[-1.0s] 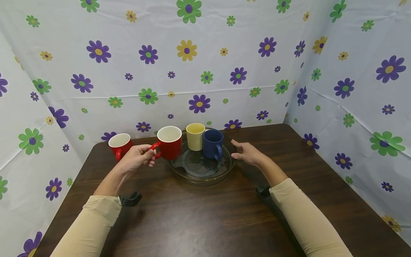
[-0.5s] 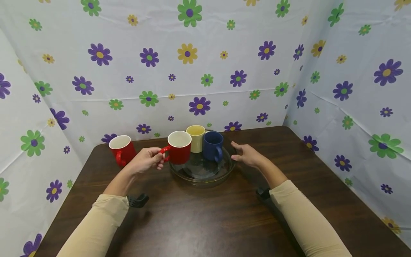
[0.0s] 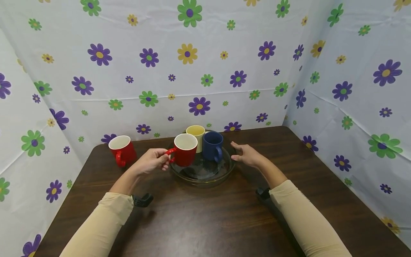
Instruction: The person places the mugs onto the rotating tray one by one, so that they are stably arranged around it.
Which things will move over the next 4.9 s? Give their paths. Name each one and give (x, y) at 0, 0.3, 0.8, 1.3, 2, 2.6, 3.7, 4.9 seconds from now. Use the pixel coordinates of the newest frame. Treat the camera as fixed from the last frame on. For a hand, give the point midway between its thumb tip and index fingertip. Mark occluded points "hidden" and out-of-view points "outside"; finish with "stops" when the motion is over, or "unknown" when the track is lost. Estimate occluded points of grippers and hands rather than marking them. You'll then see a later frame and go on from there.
red mug with white inside: (185, 150) (189, 153) (192, 156) (195, 156) (197, 158) (195, 157) (195, 158) (203, 161)
left hand: (169, 160) (172, 162) (176, 164) (181, 162) (183, 163) (181, 159) (180, 159) (188, 166)

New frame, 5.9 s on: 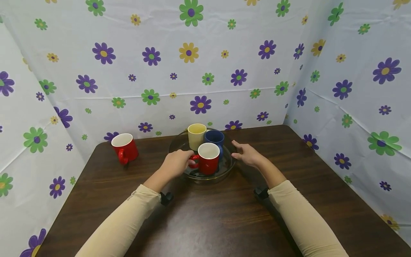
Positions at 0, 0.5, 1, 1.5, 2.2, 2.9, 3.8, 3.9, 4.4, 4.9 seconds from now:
red mug with white inside: (208, 158) (208, 158) (208, 158) (208, 158) (208, 158) (211, 156) (213, 154) (214, 153) (214, 150) (214, 149)
yellow mug: (196, 136) (196, 136) (196, 136) (196, 136) (196, 136) (190, 137) (186, 140) (185, 141) (181, 145) (181, 147)
dark blue mug: (215, 139) (215, 139) (215, 139) (215, 139) (215, 139) (209, 135) (205, 135) (204, 135) (199, 138) (198, 139)
left hand: (194, 163) (188, 157) (141, 145) (115, 150) (121, 155) (125, 155) (124, 153) stops

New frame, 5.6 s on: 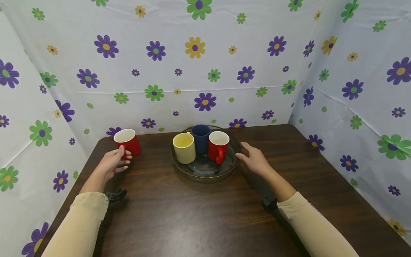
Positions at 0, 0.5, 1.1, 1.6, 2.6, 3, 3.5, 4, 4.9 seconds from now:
red mug with white inside: (127, 143) (127, 143) (127, 144) (130, 144) (144, 138) (149, 138) (154, 138) (160, 138) (174, 139)
left hand: (125, 150) (126, 150) (125, 153) (126, 154) (132, 152) (135, 152) (139, 151) (144, 150) (157, 150)

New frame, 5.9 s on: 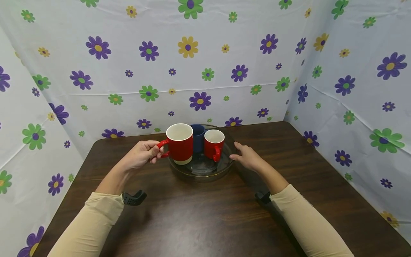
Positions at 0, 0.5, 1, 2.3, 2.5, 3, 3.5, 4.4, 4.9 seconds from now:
red mug with white inside: (180, 142) (183, 143) (188, 143) (203, 153) stops
left hand: (161, 152) (164, 153) (169, 153) (188, 160) (189, 161) (191, 163) (187, 161) (184, 160) (182, 160)

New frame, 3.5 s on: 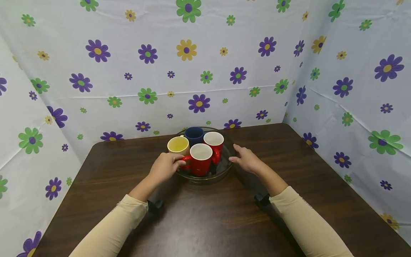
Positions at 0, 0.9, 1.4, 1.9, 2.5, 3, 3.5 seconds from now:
left hand: (186, 164) (183, 162) (180, 163) (181, 163) (177, 163) (175, 152) (177, 152)
right hand: (232, 152) (232, 152) (228, 152) (211, 160) (212, 159) (224, 147) (218, 147)

